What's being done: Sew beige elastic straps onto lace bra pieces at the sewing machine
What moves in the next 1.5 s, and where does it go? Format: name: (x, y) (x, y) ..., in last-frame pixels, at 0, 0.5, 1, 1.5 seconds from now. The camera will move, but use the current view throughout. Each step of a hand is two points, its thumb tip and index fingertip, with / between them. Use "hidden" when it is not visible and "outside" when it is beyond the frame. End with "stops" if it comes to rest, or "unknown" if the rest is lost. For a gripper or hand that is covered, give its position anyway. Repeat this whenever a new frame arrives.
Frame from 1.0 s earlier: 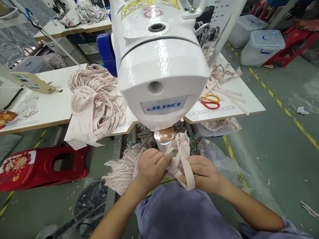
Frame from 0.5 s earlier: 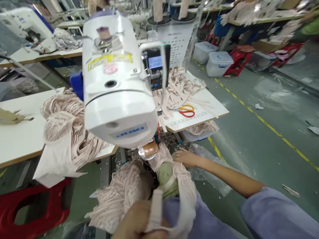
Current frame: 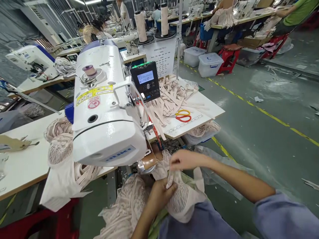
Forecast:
beige lace bra piece: (178, 196) (169, 195) (165, 219) (169, 216)
beige elastic strap: hidden (163, 123) (175, 176) (163, 170)
left hand: (181, 186)/(177, 190) (159, 178)/(164, 181) (161, 187)/(164, 192) (161, 187)/(159, 202)
right hand: (168, 167)/(173, 164) (165, 125)/(167, 128) (166, 193)/(169, 192) (161, 174)/(161, 177)

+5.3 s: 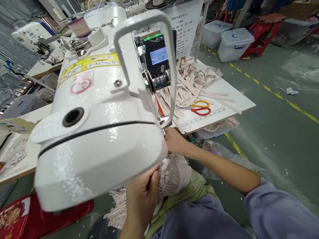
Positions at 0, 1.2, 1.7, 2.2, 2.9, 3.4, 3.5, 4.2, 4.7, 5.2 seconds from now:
beige lace bra piece: (172, 175) (176, 168) (181, 171) (185, 169) (168, 174) (161, 169) (161, 168) (177, 183) (169, 190) (155, 187)
beige elastic strap: hidden hidden hidden hidden hidden (162, 154) (162, 154) (179, 198) (111, 185) (133, 186)
left hand: (154, 172)/(160, 167) (174, 173)/(164, 159) (171, 171)/(166, 157) (170, 171)/(165, 156) (157, 168)/(147, 163) (162, 165)/(146, 166) (162, 165)/(146, 166) (172, 192)/(172, 196) (50, 188)/(51, 191) (121, 176)/(122, 185)

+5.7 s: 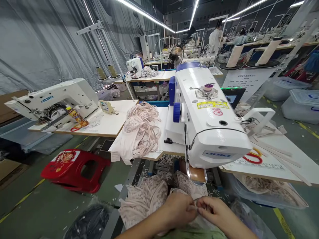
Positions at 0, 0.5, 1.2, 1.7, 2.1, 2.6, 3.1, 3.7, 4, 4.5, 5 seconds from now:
beige lace bra piece: (190, 191) (186, 190) (189, 194) (192, 190) (191, 195) (190, 198) (190, 197) (195, 196) (193, 197) (195, 194) (201, 202)
beige elastic strap: (196, 204) (192, 190) (186, 223) (201, 218) (198, 196) (201, 208) (201, 205) (208, 205) (202, 212) (204, 211) (215, 194)
left hand: (193, 208)/(188, 209) (190, 196)/(199, 194) (196, 208)/(191, 204) (192, 189)/(190, 193) (197, 195)/(195, 189) (199, 208)/(198, 209) (199, 203)/(196, 201) (206, 205)/(207, 204) (205, 205)/(203, 205) (209, 204)/(201, 203) (175, 211)/(184, 189)
right hand: (196, 208)/(199, 212) (193, 191)/(193, 193) (206, 200)/(206, 203) (224, 207)/(219, 200) (202, 198)/(198, 198) (205, 208)/(202, 211) (203, 206)/(202, 208) (210, 207)/(211, 205) (205, 205)/(203, 205) (206, 205)/(203, 208) (216, 200)/(209, 197)

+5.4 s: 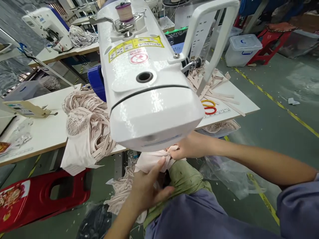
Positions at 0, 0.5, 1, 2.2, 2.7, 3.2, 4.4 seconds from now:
beige lace bra piece: (154, 161) (153, 161) (153, 162) (143, 169) (155, 164) (168, 159) (183, 169)
beige elastic strap: (165, 154) hidden hidden hidden hidden hidden (182, 151)
left hand: (168, 187)/(162, 159) (163, 167)/(168, 154) (169, 169)/(168, 152) (165, 163)/(162, 147) (167, 162)/(163, 146) (169, 161)/(162, 147) (192, 198)/(178, 173)
right hand: (175, 152)/(178, 154) (170, 150)/(168, 150) (172, 147)/(169, 151) unknown

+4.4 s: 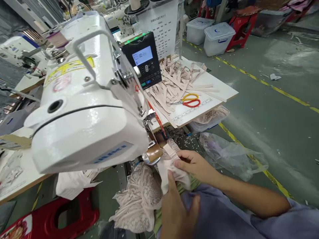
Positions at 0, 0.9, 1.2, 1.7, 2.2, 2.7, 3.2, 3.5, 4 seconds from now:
beige lace bra piece: (173, 169) (166, 171) (164, 168) (164, 168) (166, 168) (157, 174) (160, 175) (157, 175) (154, 175)
beige elastic strap: (170, 151) (160, 170) (162, 171) (163, 172) (159, 173) (152, 174) (156, 175) (154, 175) (151, 175)
red and yellow scissors: (188, 100) (188, 100) (188, 100) (188, 100) (186, 101) (186, 129) (186, 177) (191, 179) (178, 178)
left hand: (189, 195)/(169, 174) (162, 172)/(166, 179) (162, 173)/(167, 179) (164, 172)/(168, 182) (160, 170)/(161, 182) (152, 173)/(158, 177) (157, 175)/(160, 181) (152, 174)/(157, 181) (154, 173)/(158, 181)
right hand: (172, 164)/(170, 166) (169, 167)/(164, 162) (165, 172)/(161, 167) (166, 171)/(166, 171) (183, 112)/(178, 112) unknown

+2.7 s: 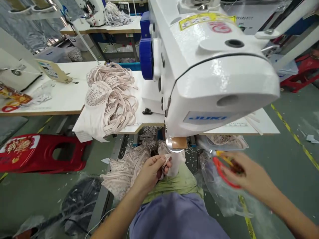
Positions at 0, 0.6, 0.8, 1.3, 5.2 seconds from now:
beige lace bra piece: (172, 161) (172, 163) (171, 162) (166, 160) (159, 152)
red and yellow scissors: (212, 138) (195, 177) (199, 182) (186, 174) (231, 113)
left hand: (169, 157)/(168, 163) (171, 162)/(169, 168) (169, 158)/(167, 167) (168, 158)/(167, 167) (168, 162)/(169, 143)

